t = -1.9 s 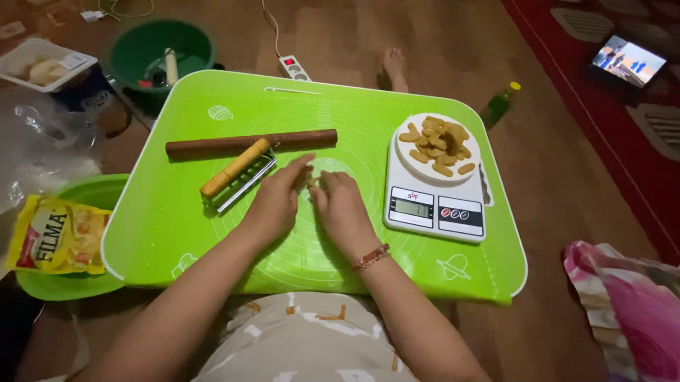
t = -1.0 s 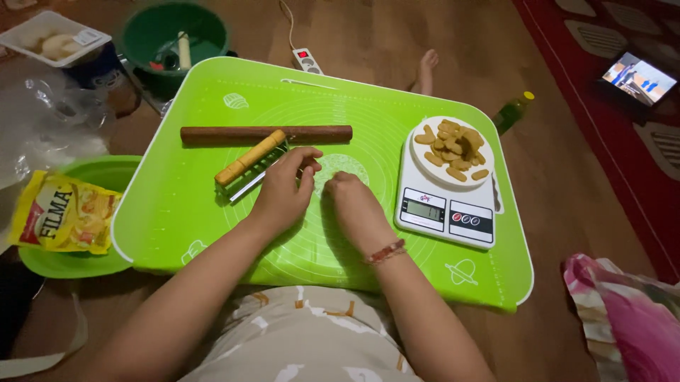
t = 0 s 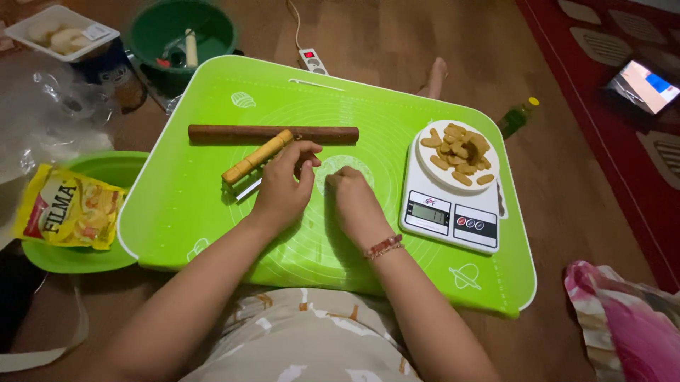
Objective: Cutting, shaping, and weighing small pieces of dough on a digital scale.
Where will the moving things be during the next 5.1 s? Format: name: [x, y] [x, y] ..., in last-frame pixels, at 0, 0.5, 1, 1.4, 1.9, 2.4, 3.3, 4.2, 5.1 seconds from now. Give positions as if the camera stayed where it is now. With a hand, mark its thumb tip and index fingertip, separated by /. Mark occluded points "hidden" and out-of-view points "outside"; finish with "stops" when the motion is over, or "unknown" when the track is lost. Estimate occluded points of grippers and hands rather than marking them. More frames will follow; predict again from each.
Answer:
wooden-handled metal dough cutter: [256, 166] [256, 166] [256, 166] [256, 166] [256, 166] [256, 166] [302, 172] [348, 188] [336, 172]
left hand: [310, 163]/[316, 149] [309, 163]/[315, 148] [308, 162]/[314, 148] [307, 162]/[313, 149] [308, 158]/[314, 145] [308, 161]/[314, 147] [292, 191]/[290, 155] [334, 216]/[346, 177] [315, 190]/[322, 150]
right hand: [336, 191]/[330, 186] [345, 195]/[339, 192] [343, 185]/[343, 170] [324, 218]/[350, 175] [317, 219]/[340, 173] [329, 213]/[336, 176] [370, 202]/[381, 161] [391, 229]/[400, 191] [389, 227]/[397, 193]

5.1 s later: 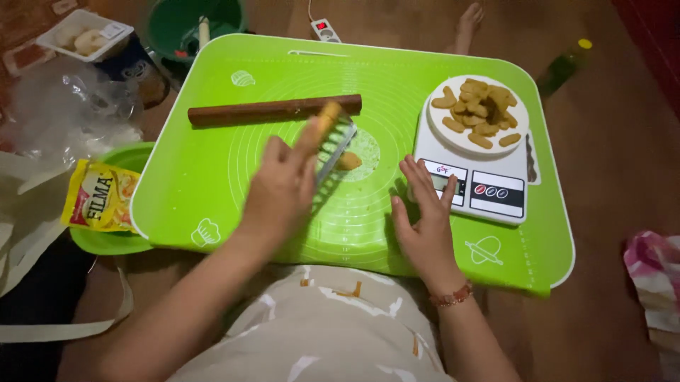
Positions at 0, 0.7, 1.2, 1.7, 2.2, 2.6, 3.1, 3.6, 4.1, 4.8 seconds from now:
wooden-handled metal dough cutter: [330, 143] [252, 138] stops
left hand: [311, 164]/[313, 121] [325, 165]/[337, 146] [329, 157]/[342, 144] [340, 161]/[344, 140] [341, 148]/[343, 126] [333, 145]/[338, 130] [327, 150]/[347, 124] [316, 141]/[334, 121] [313, 158]/[330, 138] [325, 162]/[347, 131]
right hand: [394, 201]/[401, 163] [361, 171]/[353, 156] [356, 169]/[344, 163] [358, 180]/[357, 168] [355, 175]/[342, 163] [361, 193]/[348, 175] [370, 169]/[382, 154] [353, 159]/[341, 151] [365, 160]/[355, 158] [375, 167]/[367, 168]

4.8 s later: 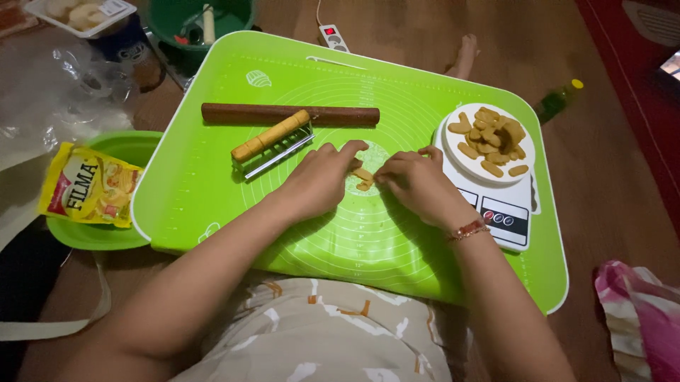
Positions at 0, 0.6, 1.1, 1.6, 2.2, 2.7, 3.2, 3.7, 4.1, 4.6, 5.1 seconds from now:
small tan dough piece: [362, 175] [377, 183] [368, 183] [377, 185] [393, 188] [387, 196] [395, 188] [403, 186] [407, 191] [404, 200] [406, 212]
left hand: [338, 174]/[362, 145] [353, 186]/[379, 159] [364, 186]/[381, 169] [369, 178]/[376, 152] [373, 172]/[381, 156] [380, 186]/[377, 156] [385, 193]/[382, 160] [384, 184]/[388, 158] [392, 199]/[390, 167] [390, 199]/[392, 172] [399, 219]/[397, 183]
right hand: [386, 183]/[377, 182] [390, 182]/[390, 163] [414, 195]/[417, 172] [397, 202]/[394, 188] [398, 199]/[398, 189] [404, 204]/[399, 179] [396, 202]/[405, 180] [418, 203]/[421, 179] [408, 205]/[411, 186] [417, 214]/[417, 197] [397, 236]/[417, 208]

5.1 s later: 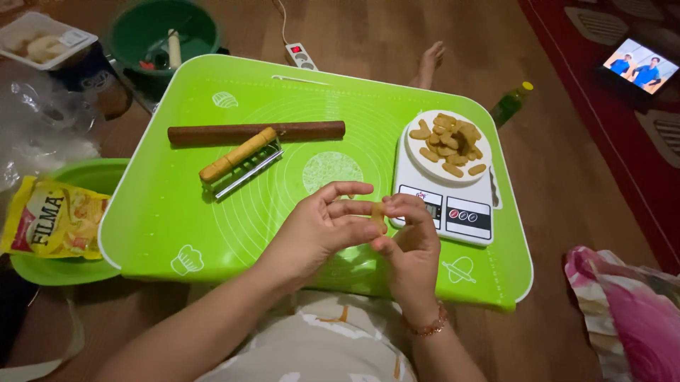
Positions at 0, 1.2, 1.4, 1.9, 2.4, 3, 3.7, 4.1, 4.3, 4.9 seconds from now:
small tan dough piece: [378, 216] [374, 215] [375, 208] [378, 214] [376, 218] [397, 207] [457, 145] hidden hidden hidden
left hand: [371, 224]/[369, 190] [352, 211]/[360, 180] [350, 208]/[351, 175] [354, 225]/[354, 192] [354, 229]/[352, 196] [338, 223]/[337, 184] [281, 198]/[279, 170] [281, 198]/[279, 170] [279, 197]/[280, 172] [334, 210]/[358, 192]
right hand: [372, 240]/[389, 212] [397, 229]/[393, 208] [375, 231]/[392, 210] [373, 229]/[376, 218] [386, 224]/[380, 209] [405, 209]/[401, 201] [466, 144]/[471, 138] [472, 136]/[473, 132] [577, 135]/[567, 128] [578, 232]/[584, 223]

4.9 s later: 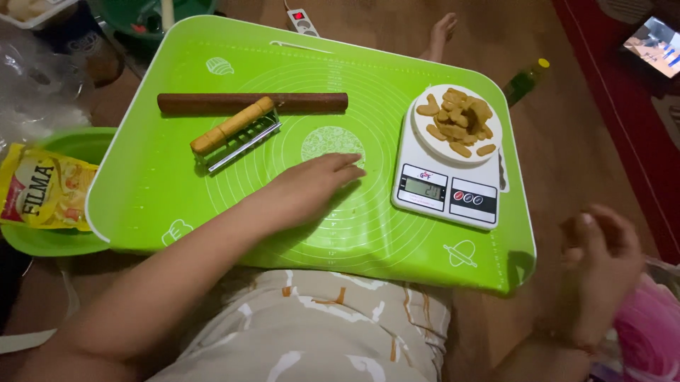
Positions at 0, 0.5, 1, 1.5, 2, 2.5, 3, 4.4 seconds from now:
wooden-handled metal dough cutter: [236, 134] [236, 134] [236, 134] [236, 134] [236, 134] [236, 134] [236, 134] [267, 117]
yellow Filma margarine packet: [45, 188] [45, 188] [45, 188] [45, 188] [45, 188] [45, 188] outside [62, 174]
left hand: [335, 188]/[361, 171] [332, 182]/[334, 182] [311, 155]/[308, 138] [355, 146]/[355, 133] [362, 162]/[370, 154] [287, 204]/[300, 198] [1, 155]/outside [255, 126]/[250, 105]
right hand: [589, 219]/[596, 210] [554, 230]/[558, 221] [532, 231]/[532, 221] [521, 238]/[519, 229] [506, 234]/[502, 226] [441, 210]/[439, 202] [461, 212]/[461, 216] [572, 274]/[566, 263]

